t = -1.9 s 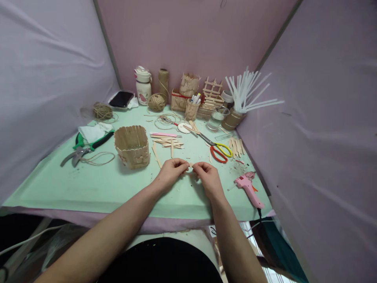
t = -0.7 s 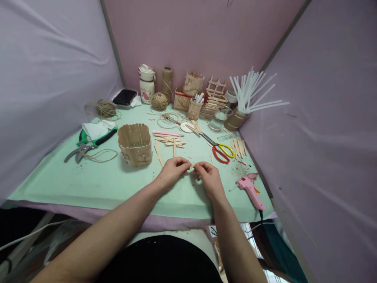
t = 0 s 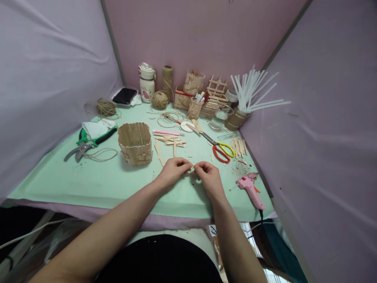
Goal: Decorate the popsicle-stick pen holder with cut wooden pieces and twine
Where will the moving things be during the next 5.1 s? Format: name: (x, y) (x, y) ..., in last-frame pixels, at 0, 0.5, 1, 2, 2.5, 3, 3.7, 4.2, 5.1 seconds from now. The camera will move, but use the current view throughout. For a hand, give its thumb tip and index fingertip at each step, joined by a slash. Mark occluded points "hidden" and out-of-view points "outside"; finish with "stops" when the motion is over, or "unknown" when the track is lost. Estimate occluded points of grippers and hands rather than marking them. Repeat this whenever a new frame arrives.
popsicle-stick pen holder with twine: (136, 145) (136, 145) (136, 145) (136, 145) (136, 145) (136, 145) (134, 148) (132, 147) (144, 138)
small cut wooden piece: (193, 167) (192, 166) (193, 165) (196, 165) (192, 169) (169, 179) (124, 171) (133, 171) (149, 137)
left hand: (193, 166)/(192, 169) (195, 165)/(192, 168) (195, 165)/(191, 168) (191, 165)/(191, 160) (193, 169)/(187, 162) (170, 175)/(166, 170) (123, 172)/(117, 164) (125, 174)/(109, 154) (145, 147)/(128, 123)
right hand: (195, 166)/(195, 169) (195, 164)/(194, 166) (196, 164)/(194, 166) (199, 162)/(204, 159) (194, 167)/(200, 164) (186, 173)/(189, 168) (139, 161)/(137, 157) (135, 169)/(137, 173) (149, 134)/(152, 138)

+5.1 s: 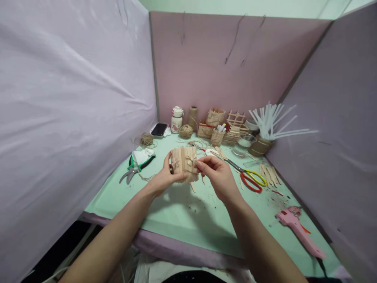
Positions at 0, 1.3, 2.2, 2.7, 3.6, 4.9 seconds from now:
popsicle-stick pen holder with twine: (184, 164) (189, 164) (183, 170) (184, 171) (186, 172) (188, 172)
small cut wooden piece: (195, 164) (192, 166) (183, 171) (183, 172) (186, 175) hidden
left hand: (187, 172)/(170, 152) (193, 170)/(176, 156) (184, 173)/(173, 161) (184, 173)/(175, 163) stops
right hand: (196, 162)/(196, 165) (195, 162)/(192, 164) (185, 170)/(182, 170) (186, 173)/(183, 171) (189, 179)/(185, 175) (200, 192)/(197, 190)

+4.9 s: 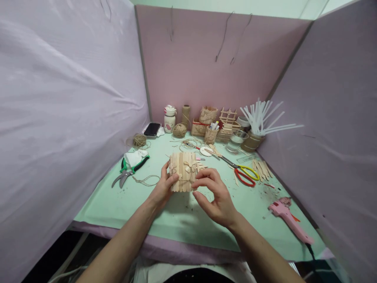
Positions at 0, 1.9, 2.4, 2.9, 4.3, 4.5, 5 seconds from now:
popsicle-stick pen holder with twine: (183, 172) (169, 176) (165, 187) (160, 186) stops
pink hot glue gun: (288, 218) (197, 170) (184, 176) (185, 174) (180, 192) (178, 193) (177, 198)
small cut wooden piece: hidden hidden hidden hidden (164, 200) (167, 204) (165, 210)
left hand: (179, 172)/(172, 160) (165, 174)/(161, 168) (159, 179)/(159, 173) (158, 183)/(162, 177) (165, 198)/(165, 198) (167, 206)/(168, 204) (164, 213)/(166, 210)
right hand: (196, 192)/(193, 189) (197, 178)/(190, 170) (184, 178)/(180, 168) (186, 177)/(179, 172) (182, 203)/(172, 194) (181, 205)/(173, 198) (180, 209)/(172, 204)

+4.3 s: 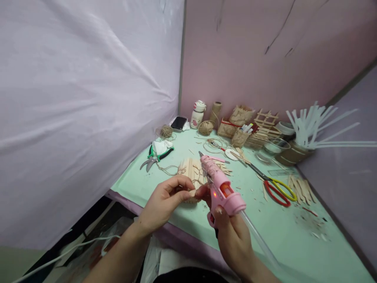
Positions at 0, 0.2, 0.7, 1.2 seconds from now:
pink hot glue gun: (220, 191) (218, 192) (216, 195) (217, 206)
small cut wooden piece: (193, 193) (194, 197) (192, 203) (163, 176)
left hand: (194, 192)/(193, 191) (194, 199)/(195, 198) (190, 205)/(192, 203) (163, 175)/(167, 173)
right hand: (217, 202)/(201, 190) (215, 203)/(203, 193) (213, 207)/(201, 199) (216, 225)/(202, 208)

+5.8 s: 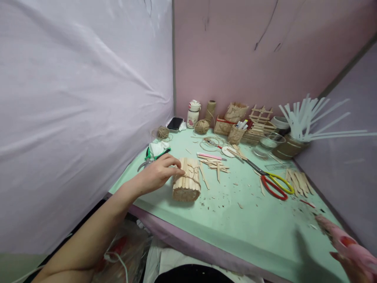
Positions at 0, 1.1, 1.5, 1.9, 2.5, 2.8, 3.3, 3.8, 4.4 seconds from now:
pink hot glue gun: hidden (319, 237) (304, 225) (300, 232) stops

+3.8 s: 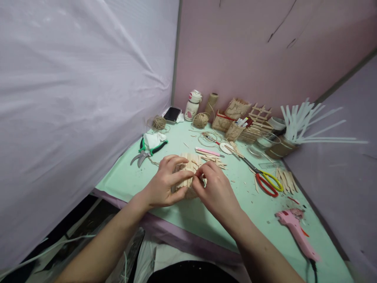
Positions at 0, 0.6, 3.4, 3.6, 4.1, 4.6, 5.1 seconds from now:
popsicle-stick pen holder with twine: (188, 175) (189, 176) (202, 170) (202, 170) stops
pink hot glue gun: (295, 229) (295, 229) hidden (282, 216) (239, 207) stops
left hand: (185, 185)/(194, 175) (186, 186)/(194, 175) (197, 190)/(197, 153) stops
right hand: (199, 176)/(197, 179) (204, 188)/(195, 182) unknown

